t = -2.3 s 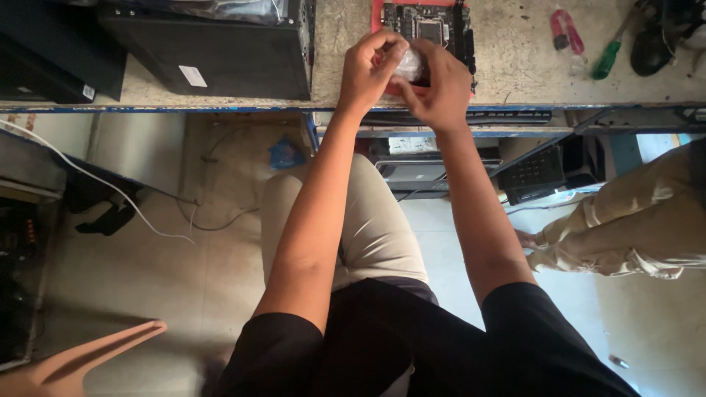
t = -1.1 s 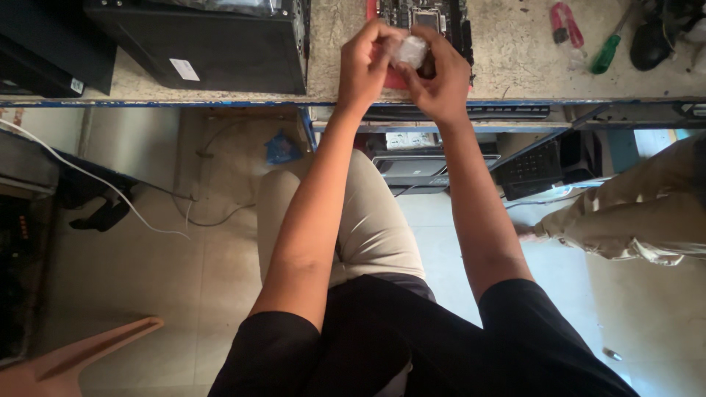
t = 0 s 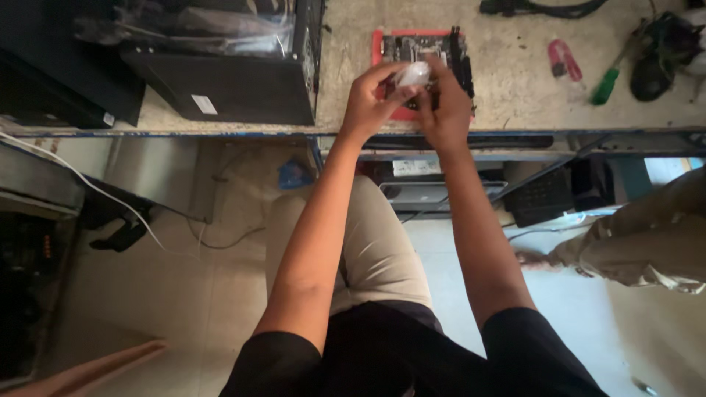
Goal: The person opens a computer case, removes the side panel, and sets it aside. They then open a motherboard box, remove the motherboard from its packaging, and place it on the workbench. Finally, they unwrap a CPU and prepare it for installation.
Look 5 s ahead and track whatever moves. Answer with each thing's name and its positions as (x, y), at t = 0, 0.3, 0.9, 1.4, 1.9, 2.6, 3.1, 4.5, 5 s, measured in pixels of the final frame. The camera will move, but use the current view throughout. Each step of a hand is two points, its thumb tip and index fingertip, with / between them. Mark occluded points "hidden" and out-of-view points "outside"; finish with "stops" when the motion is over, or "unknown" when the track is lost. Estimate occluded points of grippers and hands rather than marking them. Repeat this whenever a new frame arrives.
CPU wrapped in white bubble wrap and clear plastic: (414, 76) (413, 74) (413, 84) (413, 87) (416, 87) (411, 96) (417, 96) (416, 74) (420, 77)
left hand: (414, 90)/(410, 67) (407, 78)/(406, 66) (409, 86)/(410, 78) (404, 84)/(403, 75) (406, 84)/(408, 85) (393, 85)/(395, 76) (400, 84)/(403, 79) (402, 80)/(403, 74) (407, 84)/(408, 80)
right hand: (418, 84)/(429, 57) (412, 88)/(424, 52) (401, 98)/(418, 66) (395, 104)/(415, 69) (409, 99)/(417, 74) (564, 394)/(502, 284) outside/(522, 357) (411, 92)/(428, 55) (407, 94)/(425, 62)

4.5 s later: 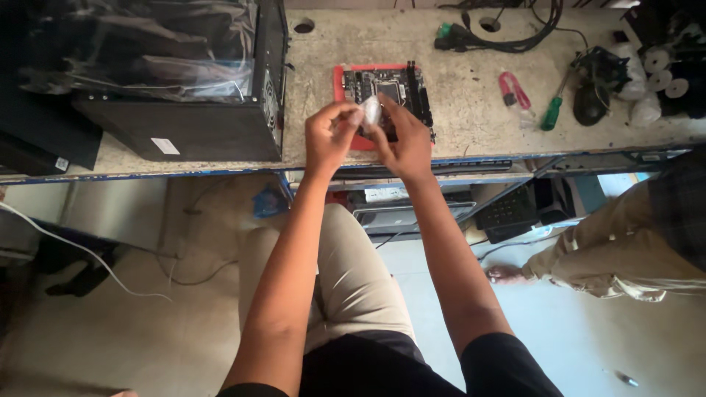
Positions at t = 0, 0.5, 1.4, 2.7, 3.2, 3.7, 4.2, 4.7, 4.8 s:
CPU wrapped in white bubble wrap and clear plastic: (372, 110) (376, 113) (377, 112) (377, 120) (376, 112) (432, 108) (370, 119) (363, 118) (364, 117)
left hand: (360, 115)/(361, 110) (364, 119)/(365, 115) (363, 116)/(358, 115) (364, 111)/(360, 114) (367, 116)/(366, 109) (430, 118)/(427, 119) (361, 126)/(360, 123) (348, 115)/(356, 126) (347, 115)/(357, 128)
right hand: (368, 127)/(381, 94) (365, 128)/(379, 99) (369, 127)/(383, 95) (369, 132)/(385, 107) (374, 120)/(382, 95) (440, 114)/(425, 103) (366, 132)/(381, 98) (367, 134)/(370, 106) (369, 130)/(373, 107)

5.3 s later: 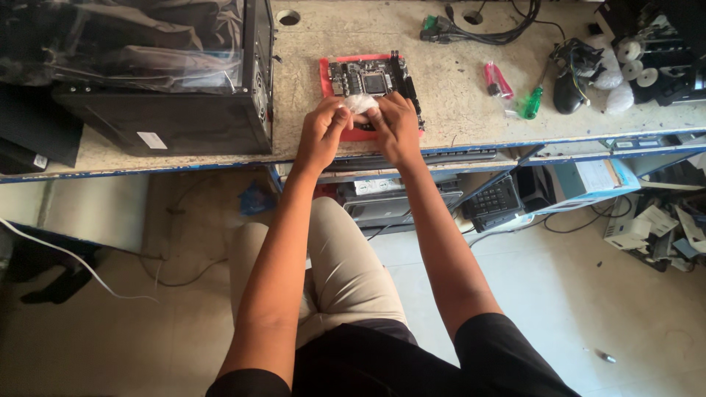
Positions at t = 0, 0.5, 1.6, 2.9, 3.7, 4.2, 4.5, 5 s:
CPU wrapped in white bubble wrap and clear plastic: (361, 104) (366, 102) (378, 106) (387, 111) (367, 103) (371, 107) stops
left hand: (347, 109)/(351, 123) (355, 116)/(358, 119) (356, 118)/(357, 112) (374, 128)/(370, 126) (363, 114)/(358, 107) (362, 117)/(359, 108) (364, 118)/(365, 112) (364, 119)/(365, 115)
right hand: (371, 107)/(368, 109) (377, 106)/(371, 105) (395, 98)/(389, 98) (382, 107)/(385, 102) (373, 108)/(371, 96) (362, 117)/(366, 96) (370, 111)/(372, 96) (373, 109)/(374, 96)

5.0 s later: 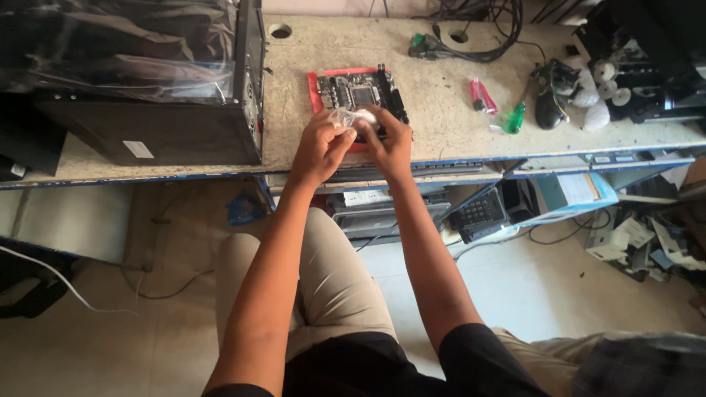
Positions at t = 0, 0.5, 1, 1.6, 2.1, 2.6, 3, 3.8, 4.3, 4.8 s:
CPU wrapped in white bubble wrap and clear plastic: (362, 118) (360, 122) (358, 133) (359, 125) (356, 124) (370, 123) (364, 115) stops
left hand: (352, 132)/(352, 129) (348, 123)/(345, 123) (349, 125)/(342, 128) (357, 135)/(347, 126) (349, 130)/(345, 121) (351, 141)/(352, 139) (333, 120)/(340, 120) (317, 104)/(316, 114) (333, 138)/(334, 140) (359, 154)/(355, 149)
right hand: (361, 122)/(362, 110) (364, 124)/(358, 112) (361, 124)/(364, 128) (369, 123)/(372, 117) (362, 131)/(360, 116) (386, 108)/(383, 113) (381, 108)/(379, 111) (375, 117)/(371, 111) (374, 111)/(373, 110) (376, 110)/(376, 110)

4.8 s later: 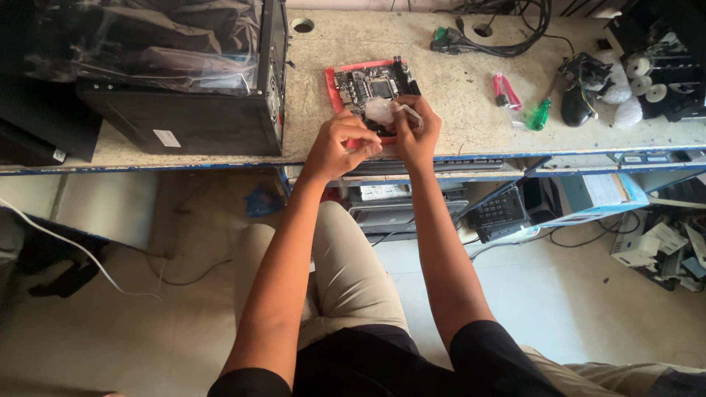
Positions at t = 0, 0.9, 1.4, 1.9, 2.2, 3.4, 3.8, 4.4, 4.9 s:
CPU wrapped in white bubble wrap and clear plastic: (379, 110) (370, 125) (379, 128) (381, 124) (381, 122) (364, 120) (366, 126) (369, 133) (361, 128)
left hand: (378, 148)/(374, 143) (375, 128)/(365, 123) (383, 134)/(368, 126) (377, 130)/(368, 106) (384, 134)/(373, 106) (384, 129)/(366, 115) (381, 130)/(364, 120) (376, 142)/(372, 121) (352, 135)/(377, 114)
right hand: (396, 104)/(395, 104) (383, 130)/(378, 117) (396, 106)/(394, 108) (403, 108)/(399, 110) (398, 119)/(393, 121) (391, 111)/(390, 118) (391, 108)/(395, 117) (405, 100)/(400, 110) (401, 101)/(398, 112)

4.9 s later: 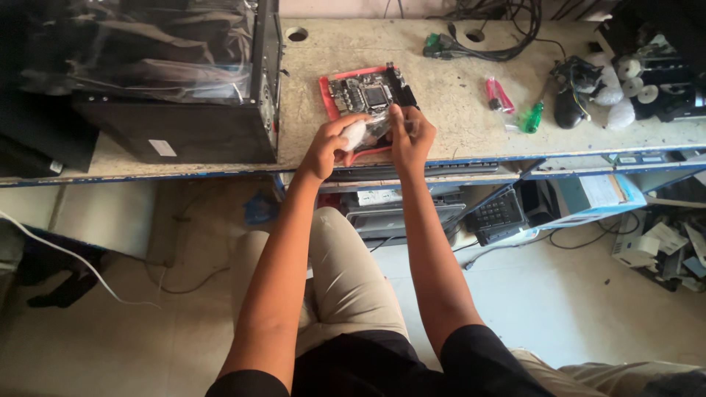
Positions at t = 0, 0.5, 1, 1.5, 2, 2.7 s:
CPU wrapped in white bubble wrap and clear plastic: (354, 135) (379, 147) (357, 125) (361, 134) (353, 133) (359, 135)
left hand: (346, 141)/(369, 120) (391, 162)/(377, 126) (358, 136)/(362, 120) (369, 146)/(366, 136) (365, 144)/(357, 135) (371, 143)/(356, 140)
right hand: (394, 107)/(391, 118) (400, 103)/(396, 120) (408, 111)/(398, 118) (379, 131)/(373, 127) (399, 106)/(393, 103) (382, 120)/(385, 125)

